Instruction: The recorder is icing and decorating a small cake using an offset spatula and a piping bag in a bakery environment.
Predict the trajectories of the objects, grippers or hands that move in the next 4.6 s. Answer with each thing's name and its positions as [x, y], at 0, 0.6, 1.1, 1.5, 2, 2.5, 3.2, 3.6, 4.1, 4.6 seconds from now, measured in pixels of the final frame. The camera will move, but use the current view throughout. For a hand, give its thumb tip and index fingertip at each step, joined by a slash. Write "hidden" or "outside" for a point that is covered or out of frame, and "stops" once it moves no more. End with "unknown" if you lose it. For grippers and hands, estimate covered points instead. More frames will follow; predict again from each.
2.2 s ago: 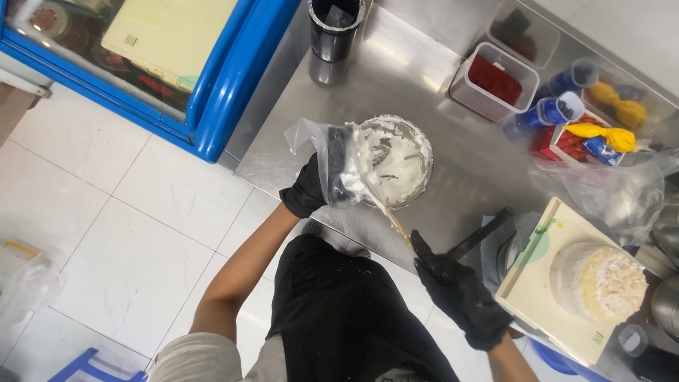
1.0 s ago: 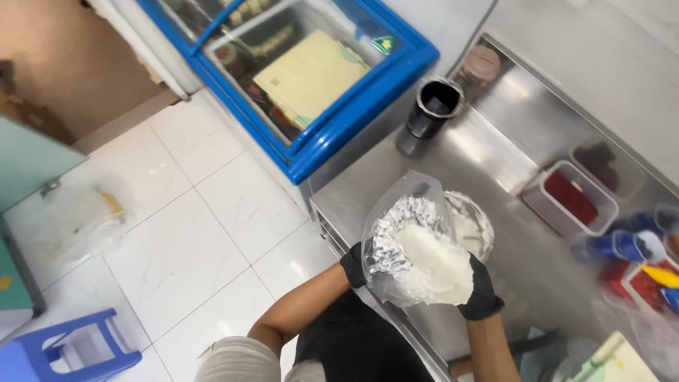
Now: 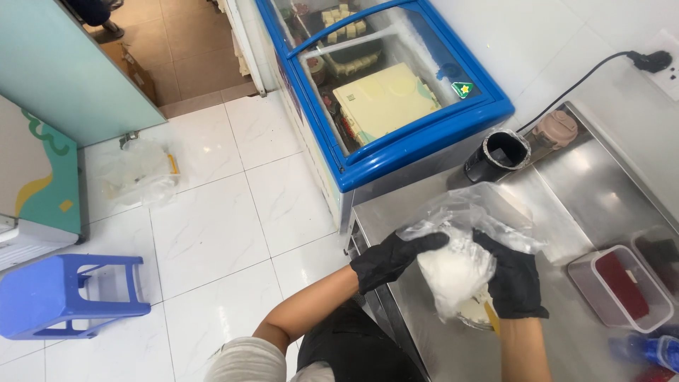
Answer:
clear piping bag of white cream: [462, 253] [486, 270] [493, 277] [452, 214] [481, 218] [488, 227] [420, 241] [441, 267] [478, 312] outside
left hand: [441, 235]/[447, 222] [479, 265]/[484, 254] [469, 249]/[476, 242] [465, 211]/[472, 206] [497, 233]/[495, 234] [507, 254]/[502, 228] [419, 198]/[435, 201] [450, 225]/[466, 229] [494, 261]/[508, 273] outside
right hand: [476, 245]/[473, 232] [511, 265]/[490, 255] [523, 261]/[524, 244] [508, 280]/[506, 265] [473, 275]/[476, 268] [473, 293]/[477, 290] [457, 350]/[485, 341] [459, 348]/[512, 377] outside outside

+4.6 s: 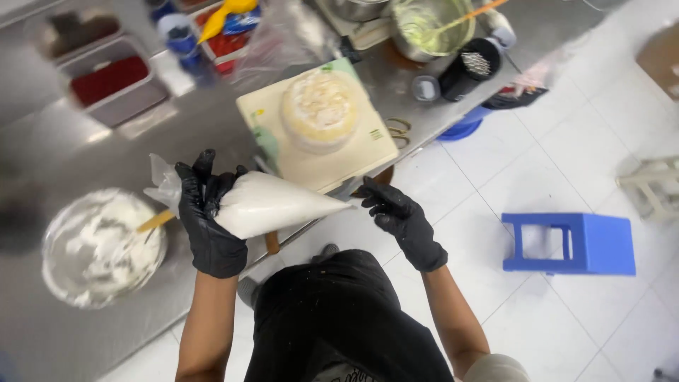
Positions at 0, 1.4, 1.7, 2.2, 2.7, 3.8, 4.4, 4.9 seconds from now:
clear piping bag of white cream: [258, 204] [384, 252] [385, 265] [447, 287] [540, 272] [570, 258] [614, 246] [479, 198]
left hand: [178, 170]/[211, 160] [415, 252]/[442, 243] [407, 264]/[429, 253] [444, 292]/[478, 295] [530, 251]/[550, 232] [632, 258]/[675, 261] [655, 270]/outside [471, 185]/[479, 177]
right hand: [372, 215]/[363, 192] [436, 247]/[454, 243] [432, 238]/[455, 233] [482, 244]/[511, 256] [576, 217]/[585, 215] [563, 214]/[544, 196] [595, 224]/[575, 207] [527, 246]/[515, 231]

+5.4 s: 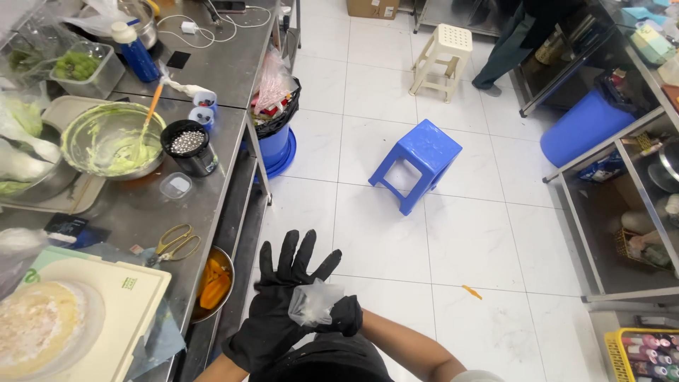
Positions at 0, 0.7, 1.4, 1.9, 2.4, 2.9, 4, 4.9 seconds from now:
clear piping bag of white cream: [315, 302] [276, 246] [205, 253] [181, 265] [186, 253] [195, 243] [207, 230] [202, 227]
small round cake on square board: [45, 327] [45, 327] [117, 321] [141, 295] [142, 287] [151, 283] [134, 298] [135, 294]
left hand: [331, 297]/[337, 254] outside outside outside outside outside outside outside
right hand: [303, 267]/[294, 254] [300, 215]/[286, 230] [212, 211]/[199, 214] [181, 221]/[170, 236] [179, 214]/[178, 214] [192, 205]/[185, 196] [208, 197]/[202, 183] [203, 190]/[198, 178]

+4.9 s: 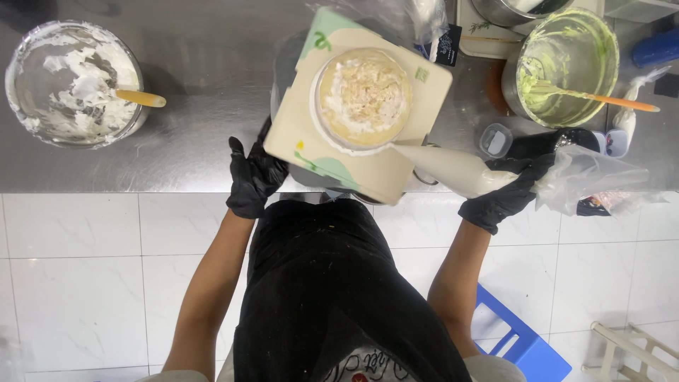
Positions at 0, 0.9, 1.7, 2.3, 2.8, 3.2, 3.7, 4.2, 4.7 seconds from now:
clear piping bag of white cream: [477, 173] [500, 193] [464, 186] [471, 179] [471, 176] [468, 176] [470, 177] [488, 195] [459, 189]
left hand: [240, 138]/[286, 131] [288, 158]/[319, 156] [280, 153]/[308, 146] [237, 131]/[275, 124] [230, 128]/[271, 114] [234, 131]/[273, 118] [252, 135]/[295, 133] [265, 137]/[306, 138] [276, 150]/[304, 146]
right hand: [532, 171]/[540, 157] [549, 204]/[553, 170] [512, 173]/[497, 167] [534, 174]/[519, 162] [524, 171]/[515, 164] [519, 168]/[504, 165] [531, 164]/[512, 160] [545, 195]/[540, 164] [501, 172]/[475, 175]

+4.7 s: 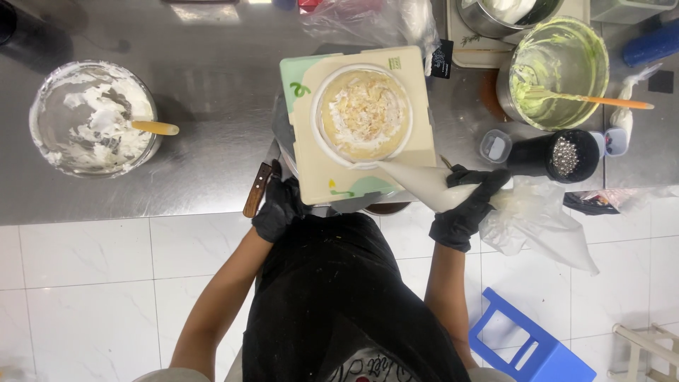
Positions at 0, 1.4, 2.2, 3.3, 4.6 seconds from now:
clear piping bag of white cream: [458, 193] [483, 179] [549, 207] [476, 176] [487, 160]
left hand: [277, 163]/[305, 158] [241, 153]/[281, 139] [246, 141]/[286, 140] [245, 153]/[286, 141] [250, 157]/[288, 147]
right hand: [499, 175]/[473, 178] [522, 160]/[537, 145] [596, 216]/[585, 164] [517, 158]/[520, 140] [535, 134]/[530, 121]

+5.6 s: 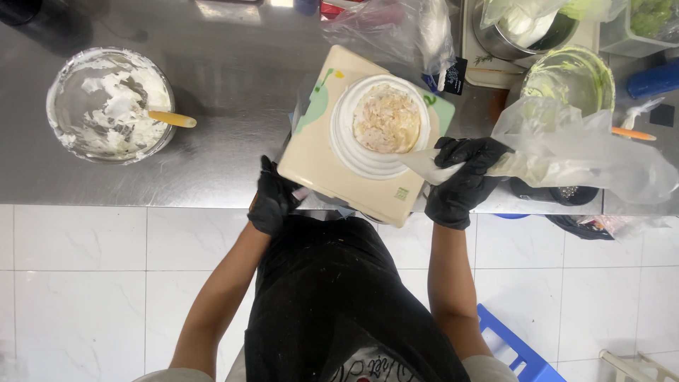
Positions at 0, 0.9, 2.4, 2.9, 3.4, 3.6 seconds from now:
clear piping bag of white cream: [520, 161] [534, 127] [524, 75] [530, 74] [542, 59] [531, 56]
left hand: [265, 156]/[302, 145] [290, 164]/[313, 159] [302, 175]/[330, 183] [283, 149]/[310, 142] [299, 170]/[304, 170] [258, 150]/[293, 143]
right hand: [496, 149]/[469, 153] [514, 120]/[493, 118] [455, 108]/[430, 109] [476, 108]/[454, 106] [498, 82]/[469, 94] [491, 70]/[462, 82]

